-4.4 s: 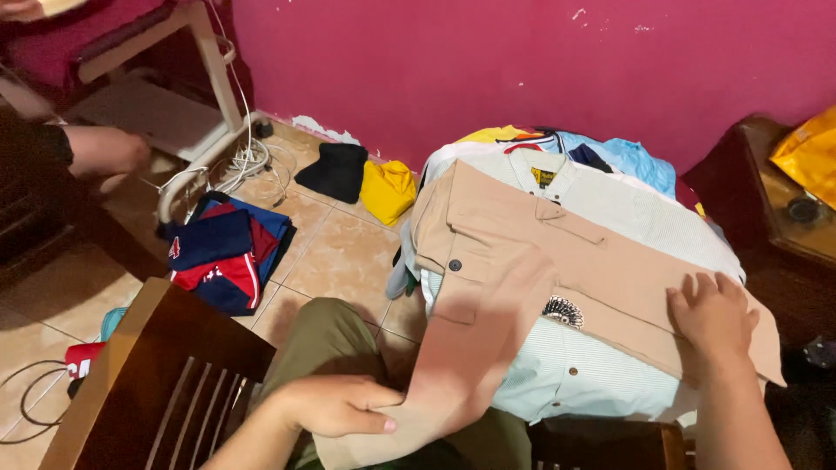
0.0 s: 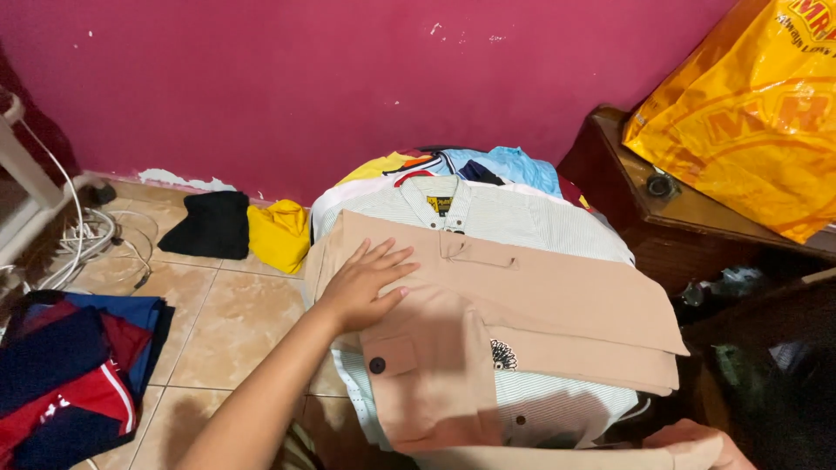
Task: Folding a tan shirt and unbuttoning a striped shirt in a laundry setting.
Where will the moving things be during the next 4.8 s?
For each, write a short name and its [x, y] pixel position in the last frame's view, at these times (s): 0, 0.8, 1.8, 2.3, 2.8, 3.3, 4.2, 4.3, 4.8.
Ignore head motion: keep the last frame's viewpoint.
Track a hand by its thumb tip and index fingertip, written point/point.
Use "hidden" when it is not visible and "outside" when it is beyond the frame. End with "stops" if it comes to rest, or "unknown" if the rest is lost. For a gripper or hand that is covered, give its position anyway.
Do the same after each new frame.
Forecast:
tan button-up shirt: [490, 320] [505, 303] [494, 307] [496, 307] [496, 308] [498, 307] [526, 311] [529, 314] [426, 275]
left hand: [406, 293]/[420, 268] [376, 259]/[370, 262] [373, 221]/[370, 221] [527, 254]/[522, 232] [482, 280]/[460, 237] [429, 269]/[414, 230] [438, 285]/[421, 244] [417, 275]/[397, 232] [358, 246]/[379, 244]

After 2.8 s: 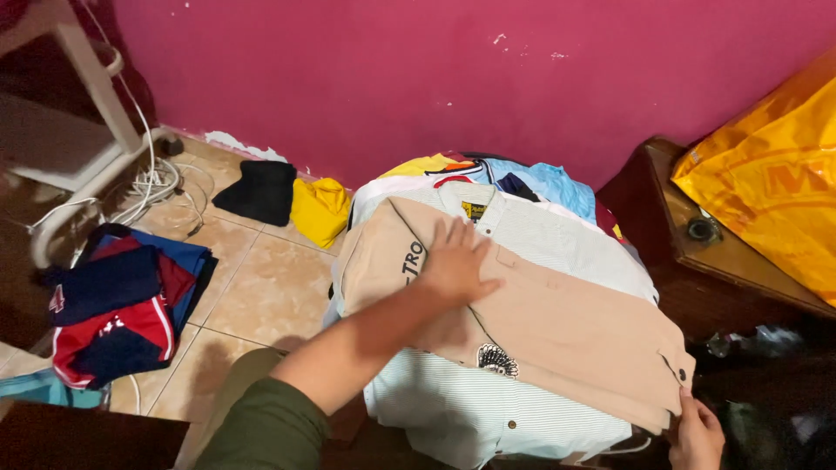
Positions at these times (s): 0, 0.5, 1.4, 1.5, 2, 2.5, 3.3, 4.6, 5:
tan button-up shirt: [509, 313] [511, 313] [539, 322] [540, 326] [449, 271] [449, 278] [444, 291] [486, 299] [478, 303]
left hand: [500, 285]/[488, 242] [452, 266]/[445, 227] [459, 282]/[450, 241] [441, 269]/[430, 226] [393, 233]/[412, 235] [410, 249]/[407, 231] [330, 301]/[323, 290] [486, 263]/[491, 230] [515, 301]/[522, 273]
right hand: [684, 388]/[688, 398] [686, 395]/[679, 391] [693, 387]/[711, 383] [692, 389]/[700, 371] [509, 298]/[497, 279] [403, 345]/[397, 299] [493, 276]/[495, 244] [528, 408]/[534, 345] [541, 385]/[514, 348]

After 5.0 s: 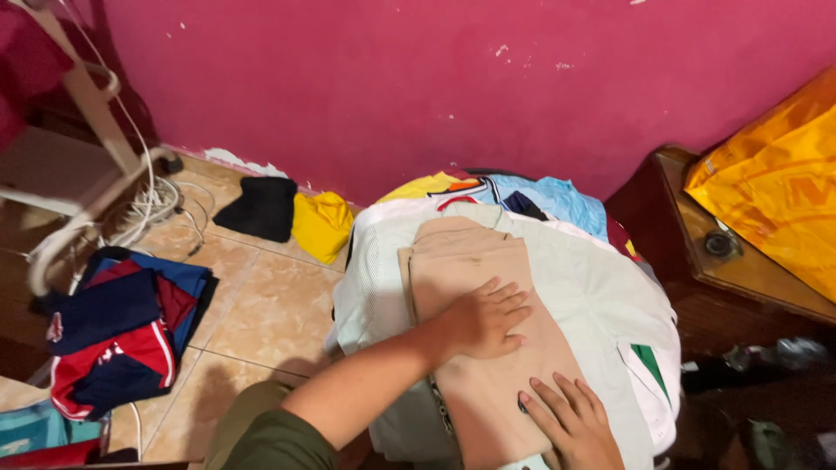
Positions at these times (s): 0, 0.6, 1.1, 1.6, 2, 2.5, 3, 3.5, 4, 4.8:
tan button-up shirt: [483, 342] [471, 300] [478, 283] [461, 287] [461, 286] [468, 287] [466, 285] [461, 285] [478, 284] [464, 220]
left hand: [523, 339]/[529, 308] [518, 320]/[538, 306] [431, 266]/[431, 249] [436, 275]/[444, 288] [434, 301]/[413, 279] [486, 317]/[463, 255] [481, 319]/[460, 260] [493, 345]/[504, 300] [500, 328]/[515, 289] [462, 263]/[445, 216]
right hand: [554, 434]/[524, 395] [543, 347]/[529, 326] [502, 269]/[491, 251] [458, 271]/[452, 242] [450, 276]/[446, 247] [466, 270]/[454, 243] [503, 234]/[487, 227] [506, 228]/[498, 223] [612, 265]/[591, 256] [563, 262]/[563, 262]

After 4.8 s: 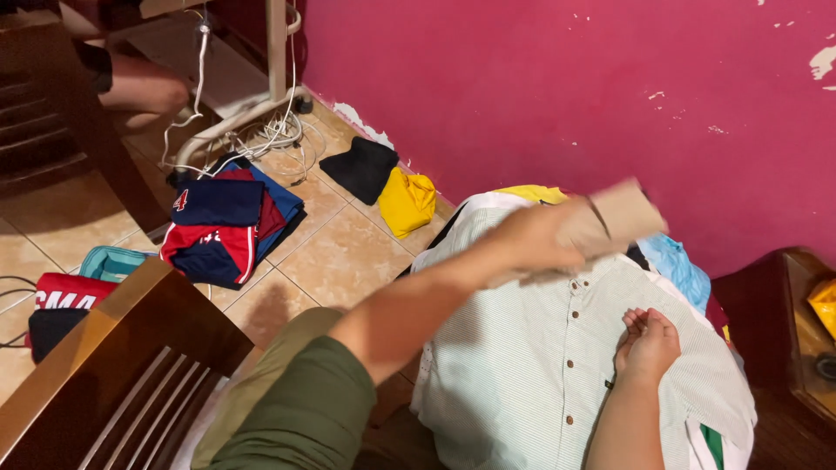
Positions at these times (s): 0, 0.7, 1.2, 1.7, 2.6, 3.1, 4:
tan button-up shirt: [590, 228] [327, 248] [320, 252] [311, 256] [316, 263] stops
left hand: [578, 264]/[571, 219] [311, 242]/[307, 242] [309, 251]/[300, 263] [302, 275]/[300, 286] [354, 331]/[348, 322] [351, 328]/[341, 319] [350, 332]/[344, 315]
right hand: [654, 313]/[654, 312] [640, 309]/[639, 305] unknown

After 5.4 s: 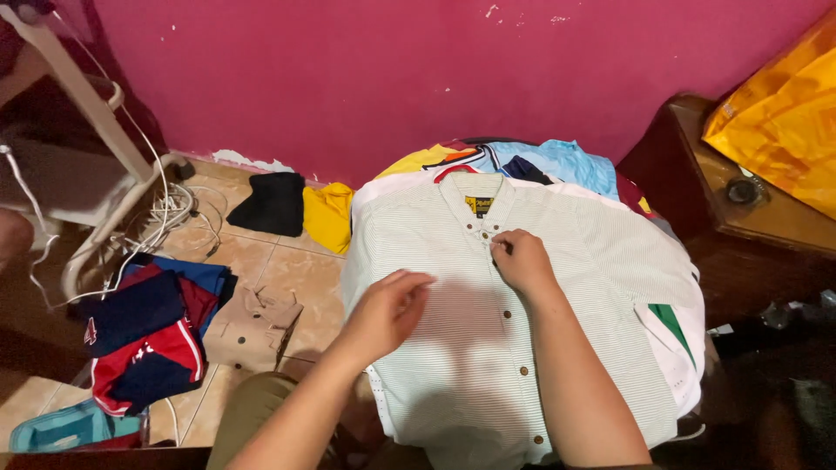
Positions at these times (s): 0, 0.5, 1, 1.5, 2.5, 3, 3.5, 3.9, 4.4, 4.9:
left hand: [417, 296]/[431, 278] [490, 235]/[481, 231] [478, 222]/[483, 226] [485, 219]/[489, 218] [484, 228]/[488, 221] [484, 226]/[490, 216] [487, 224]/[493, 215] [496, 236]/[500, 234] [505, 249]/[497, 253] [484, 253]/[488, 252]
right hand: [495, 246]/[492, 241] [500, 245]/[492, 242] [490, 244]/[484, 237] [493, 238]/[488, 232] [492, 238]/[493, 237] [495, 238]/[493, 233] [484, 236]/[490, 228] [515, 227]/[514, 231] [517, 225]/[517, 228] [496, 262]/[497, 271]

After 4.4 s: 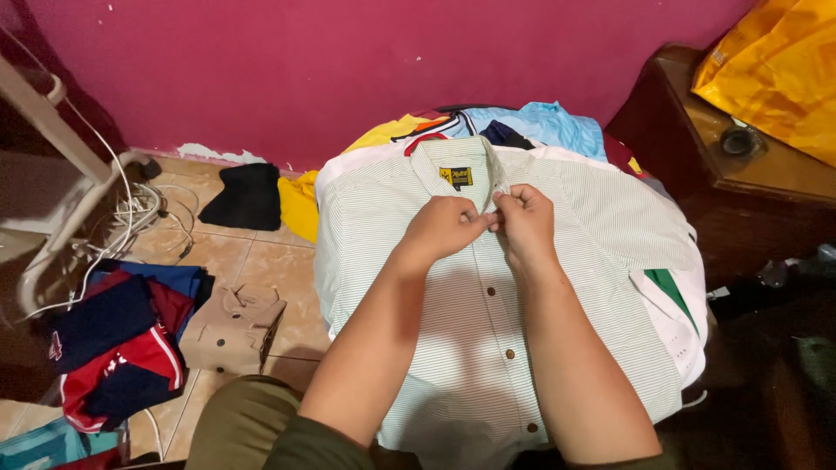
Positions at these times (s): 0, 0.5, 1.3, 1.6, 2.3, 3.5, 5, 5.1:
left hand: [483, 221]/[475, 227] [463, 229]/[467, 228] [461, 233]/[470, 227] [462, 238]/[471, 226] [470, 241]/[462, 237] [460, 233]/[465, 235] [498, 270]/[479, 280] [506, 291]/[482, 296]
right hand: [496, 195]/[496, 198] [475, 237]/[476, 247] [476, 246]/[475, 244] [475, 243]/[476, 241] [476, 242]/[483, 241] [477, 239]/[479, 242] [490, 229]/[499, 237] [490, 230]/[499, 237]

